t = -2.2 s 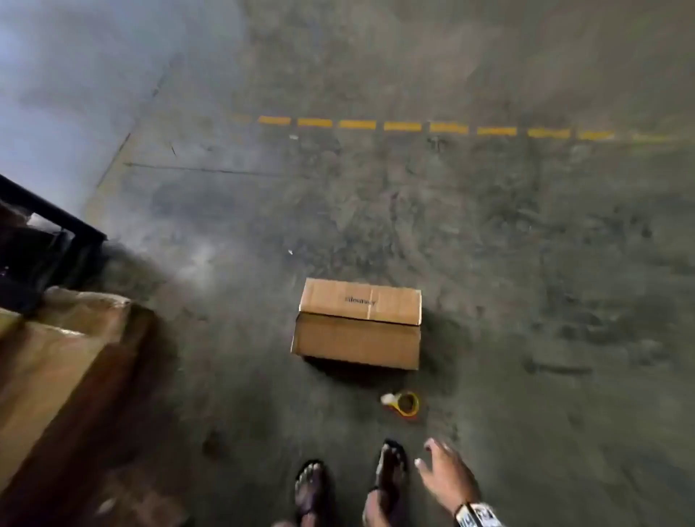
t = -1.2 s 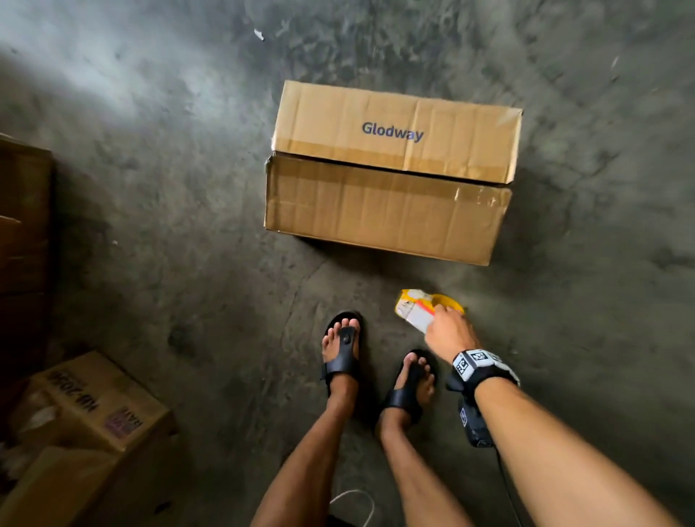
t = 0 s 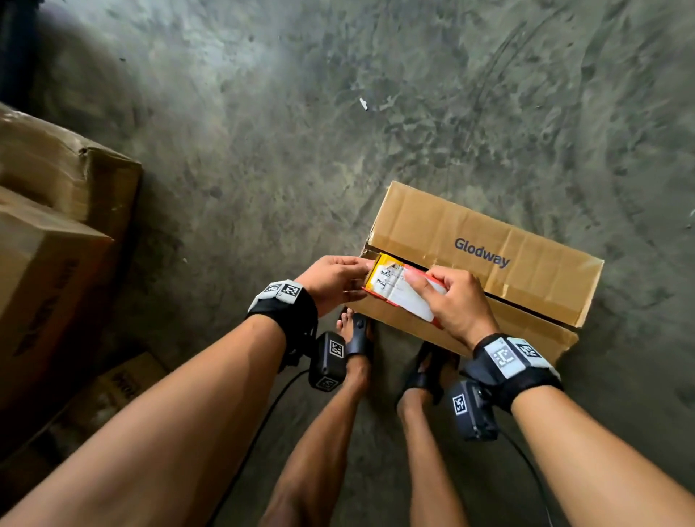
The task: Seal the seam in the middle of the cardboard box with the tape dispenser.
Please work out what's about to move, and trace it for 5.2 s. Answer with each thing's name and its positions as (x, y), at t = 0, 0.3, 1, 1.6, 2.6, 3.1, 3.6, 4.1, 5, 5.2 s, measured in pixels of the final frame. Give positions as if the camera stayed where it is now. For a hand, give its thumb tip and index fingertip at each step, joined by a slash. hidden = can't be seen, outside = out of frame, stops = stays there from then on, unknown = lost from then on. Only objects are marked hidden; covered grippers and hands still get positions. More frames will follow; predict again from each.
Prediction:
red and yellow tape dispenser: (406, 289) (408, 275) (448, 284) (437, 278) (433, 275) (432, 275) (432, 274) (430, 275) (458, 283) (492, 293)
left hand: (372, 266)/(378, 269) (376, 254)/(381, 251) (325, 225)/(327, 226) (333, 225)/(332, 226) (351, 230)/(352, 232) (357, 246)/(335, 240) (378, 232)/(371, 227) (392, 240)/(397, 213) (405, 254)/(406, 225) (406, 253)/(407, 224)
right hand: (409, 272)/(426, 299) (409, 262)/(435, 289) (444, 272)/(477, 293) (431, 268)/(455, 280) (429, 266)/(459, 281) (428, 265)/(458, 280) (426, 264)/(457, 280) (425, 263)/(449, 278) (454, 272)/(472, 284) (485, 282)/(507, 298)

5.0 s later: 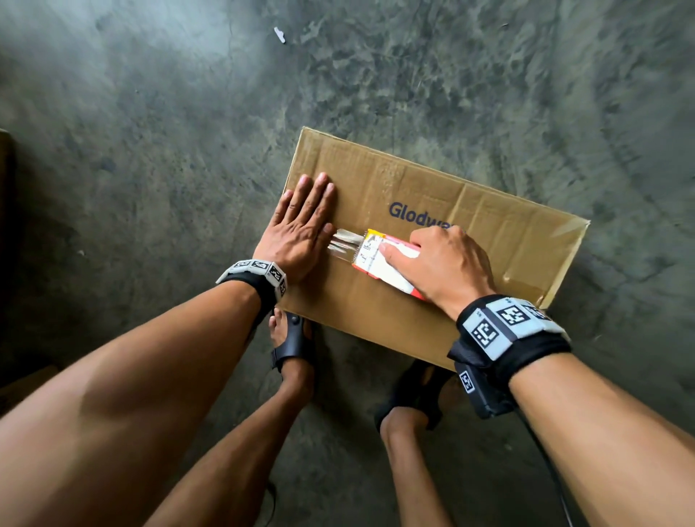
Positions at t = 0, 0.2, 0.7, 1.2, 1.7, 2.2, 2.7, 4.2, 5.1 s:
red and yellow tape dispenser: (393, 262) (438, 274) (425, 273) (425, 273) (483, 298) (500, 303) (501, 304) (568, 326) (584, 321)
left hand: (330, 226)/(328, 188) (331, 226)/(330, 186) (343, 233)/(328, 188) (390, 256)/(387, 216) (390, 254)/(388, 214) (392, 253)/(388, 214) (448, 269)/(444, 230) (513, 292)/(508, 249) (519, 293)/(514, 249)
right hand: (384, 246)/(413, 263) (426, 258)/(457, 280) (420, 257)/(445, 266) (420, 256)/(445, 264) (476, 282)/(504, 296) (494, 288)/(519, 294) (494, 286)/(519, 296) (570, 312)/(589, 318) (586, 307)/(603, 311)

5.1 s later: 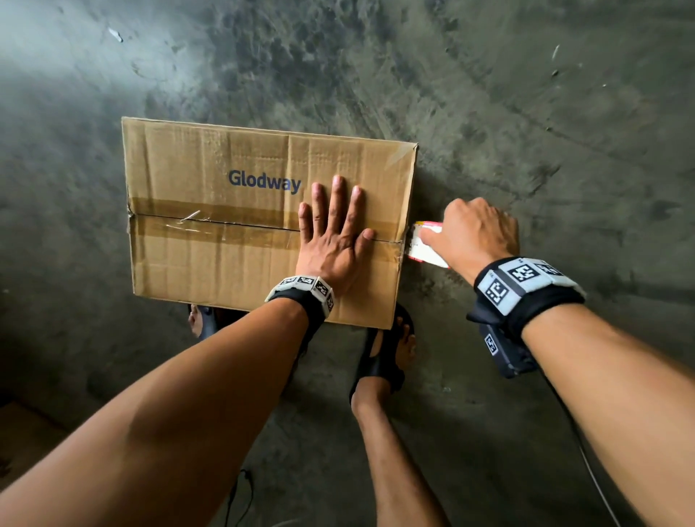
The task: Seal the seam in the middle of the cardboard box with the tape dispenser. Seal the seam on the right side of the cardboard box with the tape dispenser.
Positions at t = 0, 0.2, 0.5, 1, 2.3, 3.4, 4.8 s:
red and yellow tape dispenser: (433, 244) (426, 253) (432, 255) (411, 256) (396, 244) (385, 245) (374, 318)
left hand: (371, 231)/(356, 190) (370, 230)/(355, 189) (371, 236)/(356, 189) (406, 178)/(399, 209) (425, 91)/(420, 88) (405, 134)/(397, 72) (394, 180)/(416, 154)
right hand: (429, 229)/(451, 230) (421, 234)/(435, 235) (432, 243)/(454, 253) (422, 225)/(441, 289) (413, 224)/(398, 272) (401, 218)/(388, 262) (391, 291)/(377, 335)

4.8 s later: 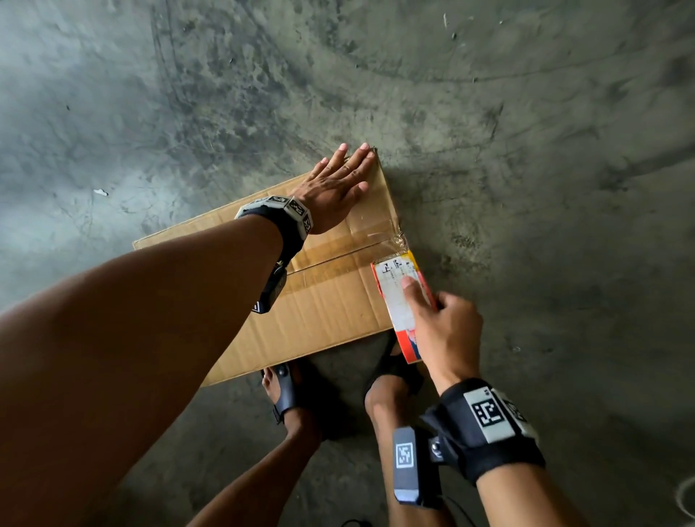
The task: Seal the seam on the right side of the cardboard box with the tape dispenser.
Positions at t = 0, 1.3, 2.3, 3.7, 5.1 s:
red and yellow tape dispenser: (404, 304) (409, 318) (424, 343) (445, 389) (402, 416)
left hand: (363, 184)/(371, 154) (387, 233)/(381, 190) (389, 236)/(381, 190) (408, 289)/(400, 242) (374, 328)/(369, 343)
right hand: (406, 274)/(415, 318) (416, 287)/(423, 328) (425, 318)/(442, 359) (447, 366)/(461, 402) (402, 382)/(429, 437)

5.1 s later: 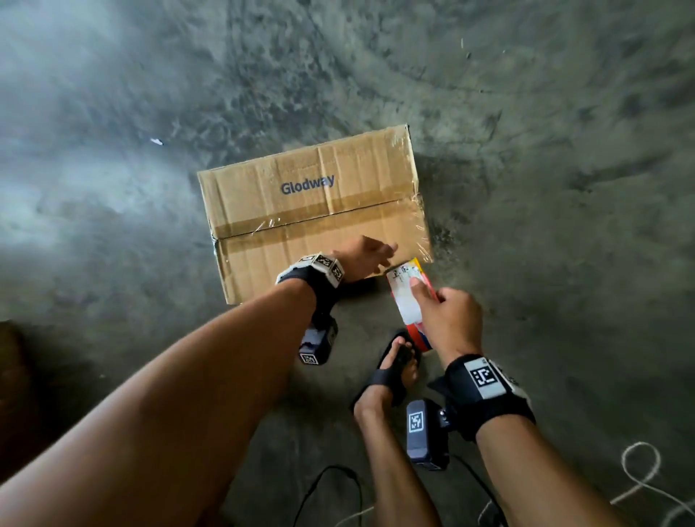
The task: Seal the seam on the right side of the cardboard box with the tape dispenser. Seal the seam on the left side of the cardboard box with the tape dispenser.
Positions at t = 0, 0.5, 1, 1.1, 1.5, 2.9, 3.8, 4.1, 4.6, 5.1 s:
red and yellow tape dispenser: (414, 302) (233, 290) (199, 257) (199, 251) (194, 230) (207, 226) (212, 225) (212, 224) (209, 223) (211, 255)
left hand: (394, 247)/(387, 266) (222, 253)/(224, 255) (184, 192)/(193, 204) (194, 201)/(202, 216) (199, 198)/(202, 204) (200, 133)/(201, 137) (223, 173)/(223, 171) (210, 143)/(221, 159) (225, 171)/(232, 167) (225, 173)/(233, 173)
right hand: (416, 278)/(433, 317) (228, 267)/(254, 301) (196, 234)/(212, 268) (194, 230)/(215, 264) (190, 207)/(214, 245) (213, 210)/(218, 239) (213, 205)/(225, 235) (213, 205)/(223, 233) (211, 202)/(220, 229) (210, 233)/(220, 267)

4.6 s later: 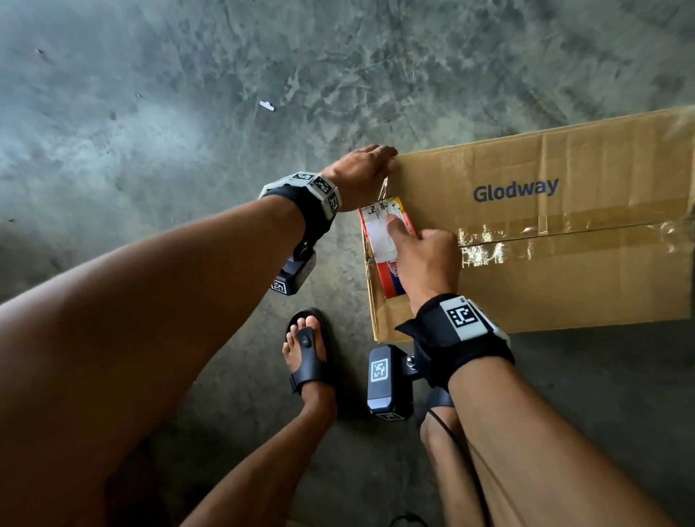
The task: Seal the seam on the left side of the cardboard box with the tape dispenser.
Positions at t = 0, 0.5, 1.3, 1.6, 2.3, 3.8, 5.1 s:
red and yellow tape dispenser: (389, 246) (397, 297) (399, 327) (399, 327) (395, 323) (399, 383) (401, 373)
left hand: (391, 162)/(391, 153) (392, 165)/(391, 161) (393, 162)/(394, 159) (393, 163)/(393, 159) (404, 243)/(399, 194) (416, 295)/(407, 243) (422, 303)/(408, 242)
right hand: (390, 213)/(410, 258) (397, 263)/(408, 314) (401, 294)/(406, 341) (398, 295)/(403, 335) (393, 290)/(406, 331) (404, 355)/(411, 394) (409, 347)/(425, 365)

